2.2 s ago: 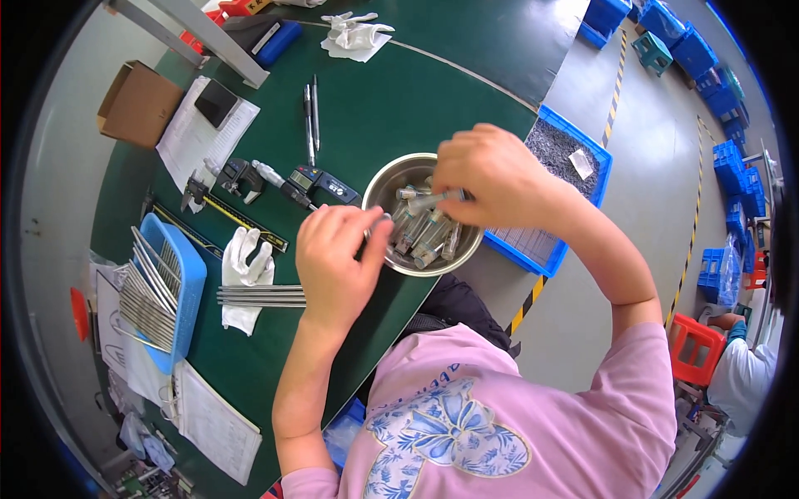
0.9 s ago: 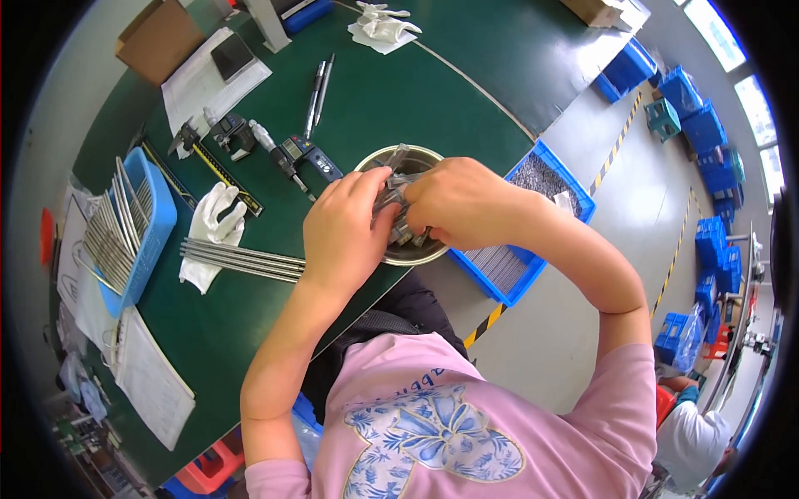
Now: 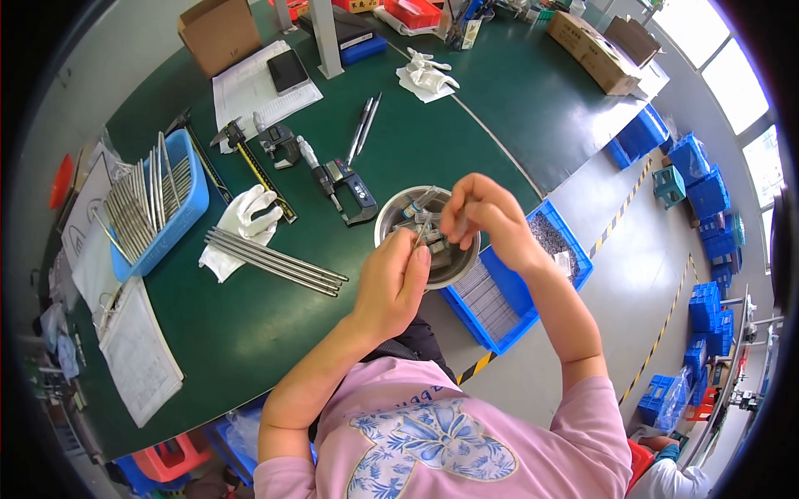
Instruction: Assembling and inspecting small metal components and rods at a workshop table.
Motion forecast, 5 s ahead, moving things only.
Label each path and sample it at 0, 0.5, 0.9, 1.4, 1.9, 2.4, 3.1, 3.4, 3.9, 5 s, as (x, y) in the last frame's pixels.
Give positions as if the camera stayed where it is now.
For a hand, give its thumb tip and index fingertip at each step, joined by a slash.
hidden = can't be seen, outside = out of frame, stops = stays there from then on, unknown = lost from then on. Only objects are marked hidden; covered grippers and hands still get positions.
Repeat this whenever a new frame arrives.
bundle of four steel rods: (276, 261) (276, 261) (269, 263) (124, 215) (194, 282) (200, 284) (197, 281) (195, 284) (188, 292) (179, 324)
thin metal gauge pin: hidden (427, 213) (406, 228) (358, 264) (191, 238) (174, 256) (166, 266) hidden hidden (222, 203)
left hand: (427, 251)/(419, 259) (442, 260)/(428, 242) (305, 286)/(317, 268) (161, 202)/(151, 196) (225, 259)/(239, 254) (247, 274)/(268, 262) (248, 276)/(271, 262) (244, 278)/(269, 261) (241, 283)/(261, 271) (232, 301)/(235, 288)
right hand: (468, 200)/(453, 205) (445, 198)/(448, 200) (442, 226)/(444, 225) (376, 259)/(374, 246) (189, 224)/(183, 206) (173, 242)/(169, 227) (166, 249)/(166, 239) (158, 258)/(156, 249) (159, 263)/(159, 258) (256, 207)/(242, 175)

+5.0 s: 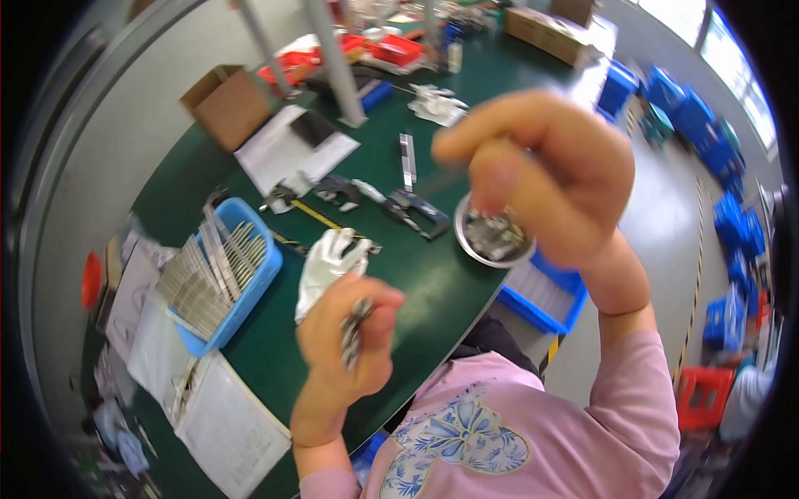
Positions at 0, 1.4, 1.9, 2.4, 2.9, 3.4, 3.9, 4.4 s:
bundle of four steel rods: (355, 331) (353, 296) stops
thin metal gauge pin: (442, 180) (495, 275) hidden hidden hidden hidden hidden hidden
small clear plastic tube: hidden (453, 293) (465, 304) (478, 297) (504, 318) (423, 268) (440, 273) (444, 285)
left hand: (397, 298)/(388, 292) (454, 294)/(458, 272) (471, 307)/(473, 288) (484, 304)/(484, 284) (504, 327)/(502, 309) (446, 270)/(439, 260) (457, 272)/(451, 270) (461, 281)/(455, 284)
right hand: (480, 172)/(458, 157) (509, 288)/(506, 291) (513, 248)/(511, 227) (508, 277)/(498, 260) (518, 316)/(513, 299) (515, 235)/(499, 222) (504, 244)/(505, 235) (508, 246)/(509, 227)

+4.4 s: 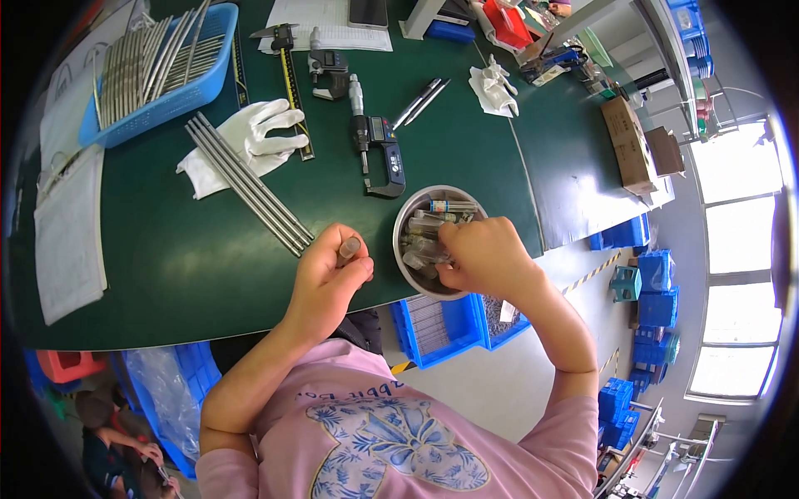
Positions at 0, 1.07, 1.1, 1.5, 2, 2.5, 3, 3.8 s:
small clear plastic tube: (348, 249) (423, 200) (420, 199) (419, 205) (374, 189) (314, 162) (348, 166) hidden
handful of clear plastic tubes: (431, 251) (462, 220) (461, 221) (452, 228) (412, 225) (349, 190) (386, 203) (459, 239)
left hand: (368, 260)/(359, 258) (438, 216)/(460, 212) (438, 217)/(457, 211) (456, 221)/(459, 215) (407, 184)/(432, 195) (332, 146)/(362, 158) (376, 159)/(396, 163) (457, 251)/(464, 228)
right hand: (442, 263)/(458, 248) (465, 243)/(457, 257) (461, 246)/(453, 256) (425, 261)/(428, 251) (442, 252)/(449, 244) (419, 266)/(421, 246) (464, 195)/(467, 175) (472, 232)/(458, 213)

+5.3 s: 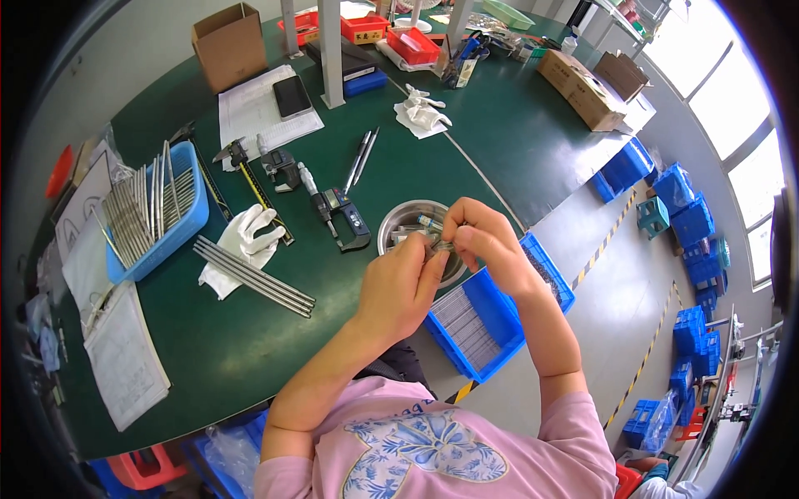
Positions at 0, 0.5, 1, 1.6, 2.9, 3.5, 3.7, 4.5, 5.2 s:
bundle of four steel rods: (253, 276) (253, 276) (253, 276) (253, 276) (253, 276) (250, 277) (254, 271) (208, 283) (207, 285)
thin metal gauge pin: hidden hidden hidden hidden hidden hidden hidden (279, 255) (193, 258)
left hand: (443, 255)/(426, 257) (427, 254)/(417, 254) (438, 266)/(434, 254) (437, 269)/(432, 259) (393, 315)/(402, 306) (275, 294)/(287, 283) (275, 285)/(285, 280) (235, 265)/(228, 250) (248, 275)/(254, 242)
right hand: (457, 230)/(449, 235) (436, 236)/(441, 230) (445, 229)/(447, 218) (449, 257)/(455, 237) (394, 295)/(385, 281) (360, 291)/(349, 304) (356, 293)/(346, 306) (293, 256)/(273, 242) (203, 236)/(191, 229)

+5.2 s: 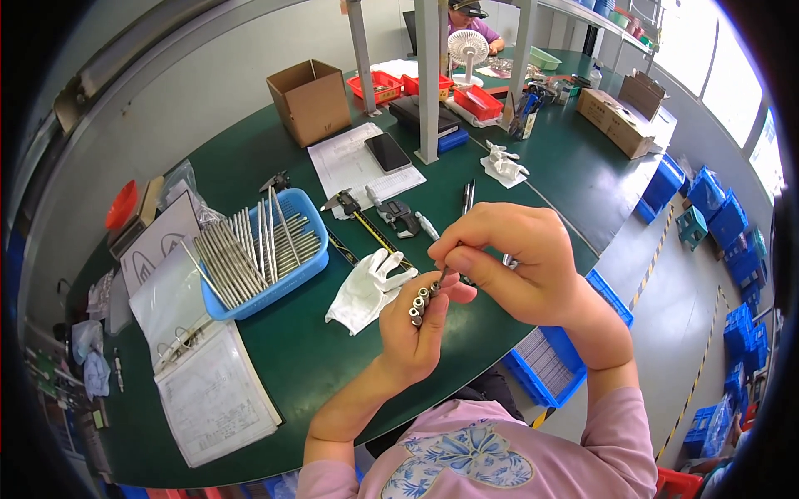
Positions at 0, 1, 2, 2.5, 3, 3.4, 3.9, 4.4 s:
thin metal gauge pin: (443, 273) (432, 282) (443, 266) (443, 280) (438, 276) (433, 272) (428, 290) (451, 263)
left hand: (443, 297)/(446, 269) (442, 304)/(448, 282) (446, 304)/(456, 286) (450, 303)/(455, 284) (453, 309)/(458, 290) (454, 308)/(453, 291) (452, 307)/(453, 287) (447, 303)/(448, 288)
right hand: (455, 255)/(446, 249) (444, 263)/(457, 258) (447, 254)/(454, 247) (448, 263)/(451, 260) (462, 240)/(471, 240) (433, 265)/(441, 267) (436, 278)/(450, 275) (434, 275)/(441, 270)

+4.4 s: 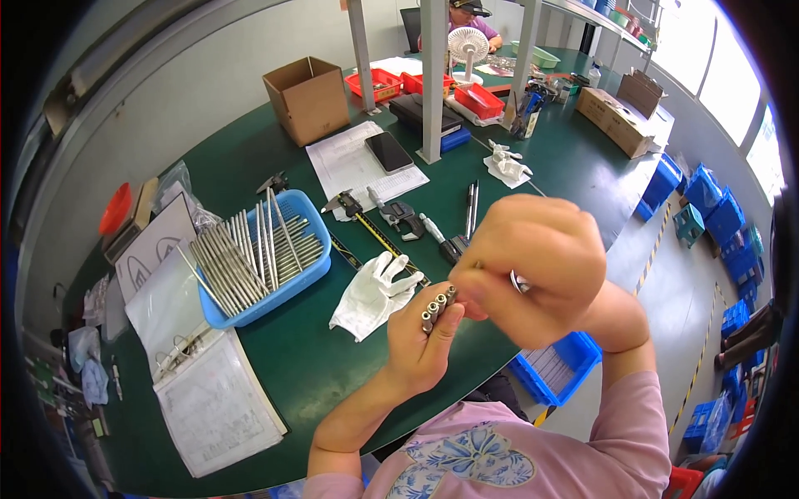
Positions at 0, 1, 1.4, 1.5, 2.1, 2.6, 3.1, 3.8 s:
bundle of four steel rods: (437, 308) (437, 316) (438, 322) (439, 320) (440, 324) (437, 311) stops
thin metal gauge pin: (472, 272) hidden hidden hidden hidden (478, 267) (468, 282) (460, 287)
right hand: (453, 285)/(462, 280) (445, 287)/(466, 283) (442, 295)/(450, 292) (437, 296)/(453, 292) (438, 302)/(451, 300) (489, 272)/(476, 270) (480, 266)/(468, 272) (463, 278)/(493, 273)

